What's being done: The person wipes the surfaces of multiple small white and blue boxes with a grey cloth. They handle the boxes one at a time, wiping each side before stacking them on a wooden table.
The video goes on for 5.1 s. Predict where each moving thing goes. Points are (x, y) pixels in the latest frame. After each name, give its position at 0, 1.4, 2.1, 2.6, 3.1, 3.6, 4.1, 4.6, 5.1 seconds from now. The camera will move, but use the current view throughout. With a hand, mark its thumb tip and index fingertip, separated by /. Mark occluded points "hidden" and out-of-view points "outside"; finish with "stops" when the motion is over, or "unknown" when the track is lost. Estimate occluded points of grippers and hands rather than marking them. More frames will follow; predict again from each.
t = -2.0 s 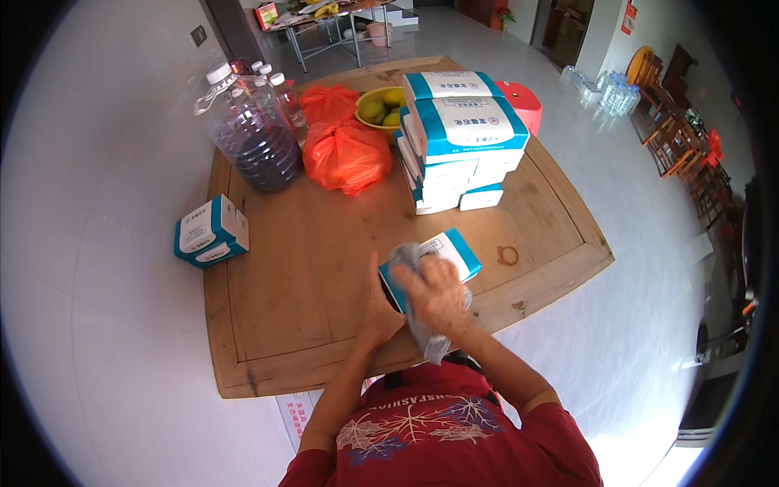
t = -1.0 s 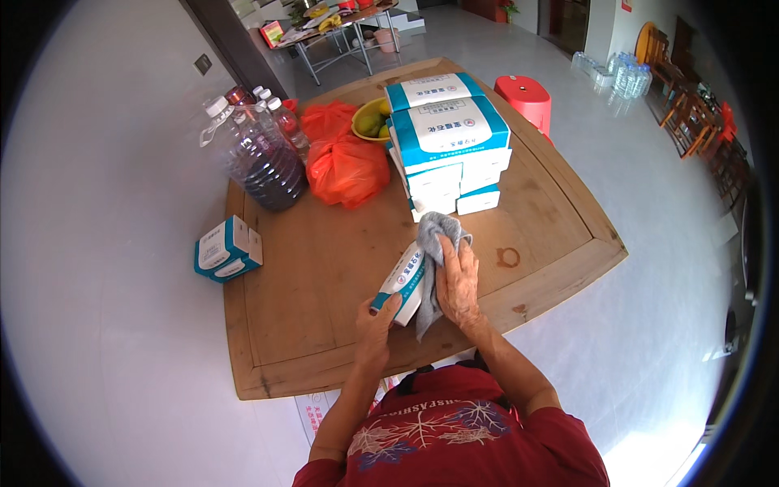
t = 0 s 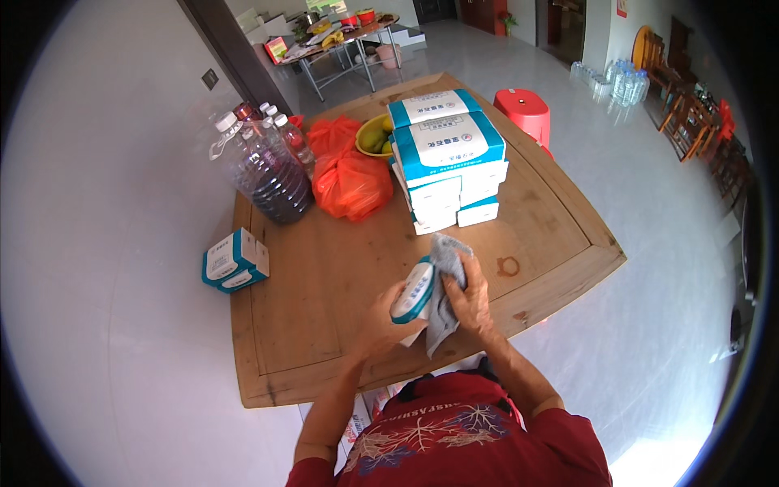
grey cloth: (444, 282) (431, 296) (367, 304) (417, 318) (411, 298) (399, 346) (401, 290) (398, 284) (394, 312)
white and blue tissue pack: (416, 296) (406, 308) (399, 327) (369, 310) (411, 337) (362, 303) (420, 339) (349, 285) (356, 275)
left hand: (423, 324)/(406, 284) (432, 334)/(391, 277) (358, 320)/(367, 293) (348, 302)/(350, 298) (373, 316)/(398, 298) (332, 315)/(367, 292) (370, 315)/(400, 297) (317, 288)/(348, 256) (320, 292)/(360, 264)
right hand: (445, 276)/(449, 251) (428, 289)/(431, 269) (369, 330)/(367, 295) (418, 330)/(415, 306) (394, 287)/(379, 265) (422, 368)/(395, 348) (396, 287)/(382, 275) (401, 312)/(391, 273) (398, 347)/(375, 319)

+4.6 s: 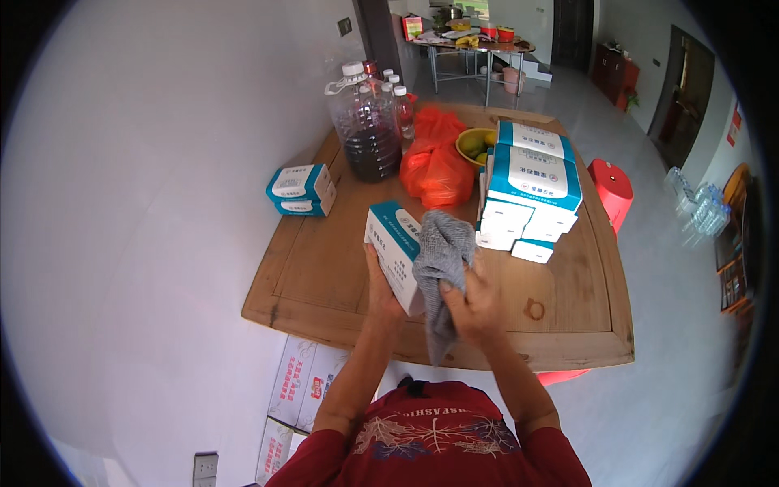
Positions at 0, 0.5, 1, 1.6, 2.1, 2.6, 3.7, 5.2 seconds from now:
grey cloth: (443, 268) (426, 293) (437, 282) (429, 291) (459, 261) (435, 300) (495, 310) (493, 308)
white and blue tissue pack: (398, 253) (410, 246) (395, 248) (445, 255) (425, 294) (412, 273) (446, 174) (549, 145)
left hand: (370, 242)/(410, 229) (372, 246)/(418, 239) (369, 250)/(401, 240) (395, 277)/(421, 266) (407, 318)/(420, 278) (393, 301)/(414, 272) (417, 174)/(432, 168) (476, 118)/(451, 105)
right hand: (434, 293)/(442, 257) (412, 326)/(407, 290) (429, 300)/(443, 275) (427, 327)/(424, 288) (462, 246)/(458, 237) (423, 339)/(430, 296) (491, 313)/(496, 302) (492, 317)/(504, 294)

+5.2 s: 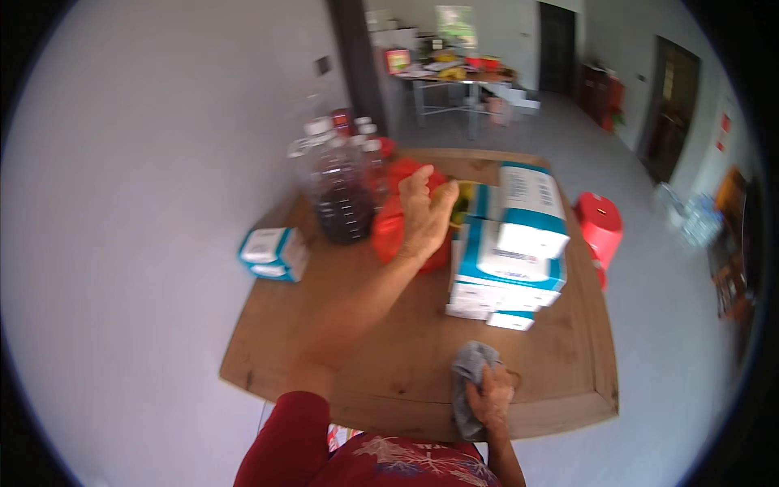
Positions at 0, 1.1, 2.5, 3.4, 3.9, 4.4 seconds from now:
grey cloth: (471, 377) (484, 374) (372, 359) (401, 341) (386, 362) (451, 352)
white and blue tissue pack: (269, 247) (292, 259) (411, 362) (401, 363) (419, 359) (416, 366)
left hand: (455, 186)/(429, 168) (307, 286)/(309, 245) (385, 385)/(382, 345) (393, 388)/(371, 329) (388, 386)/(382, 340) (412, 389)/(411, 328)
right hand: (470, 385)/(482, 364) (485, 377)/(498, 358) (362, 380)/(368, 370) (399, 349)/(405, 339) (380, 384)/(387, 371) (451, 338)/(444, 337)

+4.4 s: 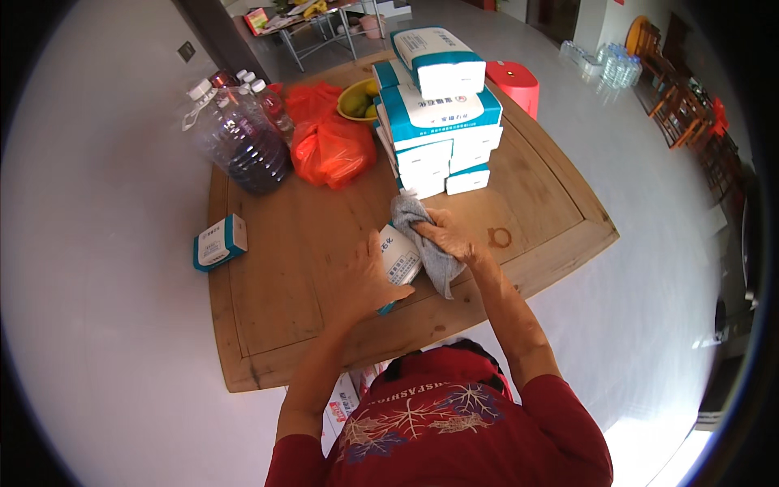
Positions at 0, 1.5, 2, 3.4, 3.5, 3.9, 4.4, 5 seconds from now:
grey cloth: (424, 239) (396, 266) (389, 245) (385, 285) (398, 266) (420, 236) (401, 260) (404, 279)
white and blue tissue pack: (397, 259) (370, 286) (377, 291) (387, 315) (395, 304) (400, 290) (355, 263) (335, 260)
left hand: (407, 294)/(372, 236) (364, 288)/(379, 270) (356, 295)/(369, 276) (410, 329)/(381, 294) (412, 323)/(379, 288) (405, 317)/(370, 274) (371, 281)/(343, 263) (337, 274)/(328, 266)
right hand: (416, 225)/(409, 228) (403, 284)/(388, 257) (387, 241)/(377, 222) (408, 311)/(393, 282) (404, 278)/(393, 255) (427, 225)/(399, 229) (404, 283)/(399, 253) (399, 311)/(389, 281)

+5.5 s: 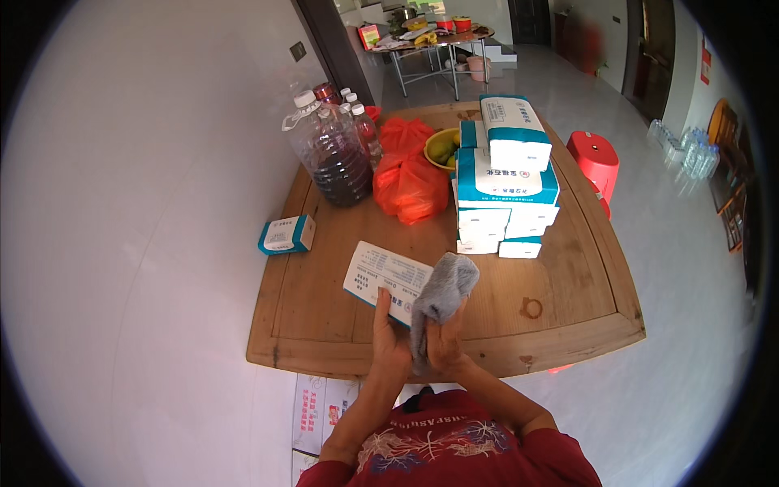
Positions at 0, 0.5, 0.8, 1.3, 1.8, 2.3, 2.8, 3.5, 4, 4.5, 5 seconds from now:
grey cloth: (441, 296) (437, 305) (425, 287) (429, 294) (424, 317) (428, 291) (456, 332) (463, 335) (466, 335) (459, 331) (522, 316)
white and blue tissue pack: (389, 280) (402, 289) (406, 320) (398, 316) (380, 302) (396, 314) (399, 269) (433, 239) stops
white and blue tissue pack: (286, 235) (286, 235) (286, 235) (286, 235) (286, 235) (286, 235) (286, 235) (286, 235) (288, 238) (307, 264) (467, 322)
left hand: (381, 289)/(399, 279) (400, 304)/(389, 278) (417, 330)/(402, 297) (380, 319)/(404, 304) (366, 301)/(382, 289) (375, 303)/(405, 295) (384, 257)/(385, 259) (413, 226)/(413, 226) (294, 257)/(287, 216) (318, 284)/(308, 247) (483, 345)/(473, 294)
right hand: (433, 311)/(430, 293) (436, 326)/(427, 304) (422, 313)/(417, 287) (433, 278)/(424, 266) (423, 315)/(421, 293) (424, 283)/(416, 273) (459, 334)/(462, 319) (468, 345)/(471, 322) (470, 344)/(474, 325) (459, 344)/(466, 314) (526, 312)/(532, 293)

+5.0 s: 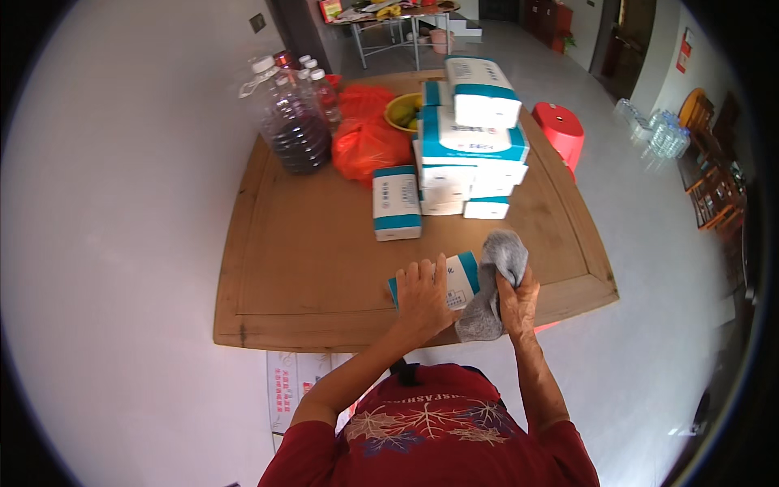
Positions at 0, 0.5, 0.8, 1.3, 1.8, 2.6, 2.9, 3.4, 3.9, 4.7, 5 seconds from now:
grey cloth: (494, 278) (465, 277) (413, 290) (433, 288) (488, 278) (497, 262) (456, 282) (436, 272) (488, 247) (493, 278) (492, 294)
white and blue tissue pack: (438, 285) (458, 291) (467, 288) (472, 291) (461, 295) (465, 282) (463, 278) (465, 259) (450, 273) (450, 300) (444, 310)
left hand: (455, 309)/(442, 256) (452, 321)/(411, 262) (429, 323)/(409, 274) (446, 321)/(400, 258) (453, 329)/(412, 260) (458, 318)/(433, 272) (432, 303)/(425, 267) (418, 281)/(426, 272) (429, 280)/(420, 272) (421, 322)/(427, 267) (430, 321)/(415, 272)
right hand: (498, 274)/(504, 254) (469, 286)/(469, 262) (414, 313)/(416, 297) (425, 283)/(432, 271) (479, 265)/(491, 257) (495, 259)/(511, 253) (444, 298)/(463, 274) (438, 297)/(449, 270) (491, 251)/(500, 235) (482, 276)/(480, 262) (479, 299)/(481, 277)

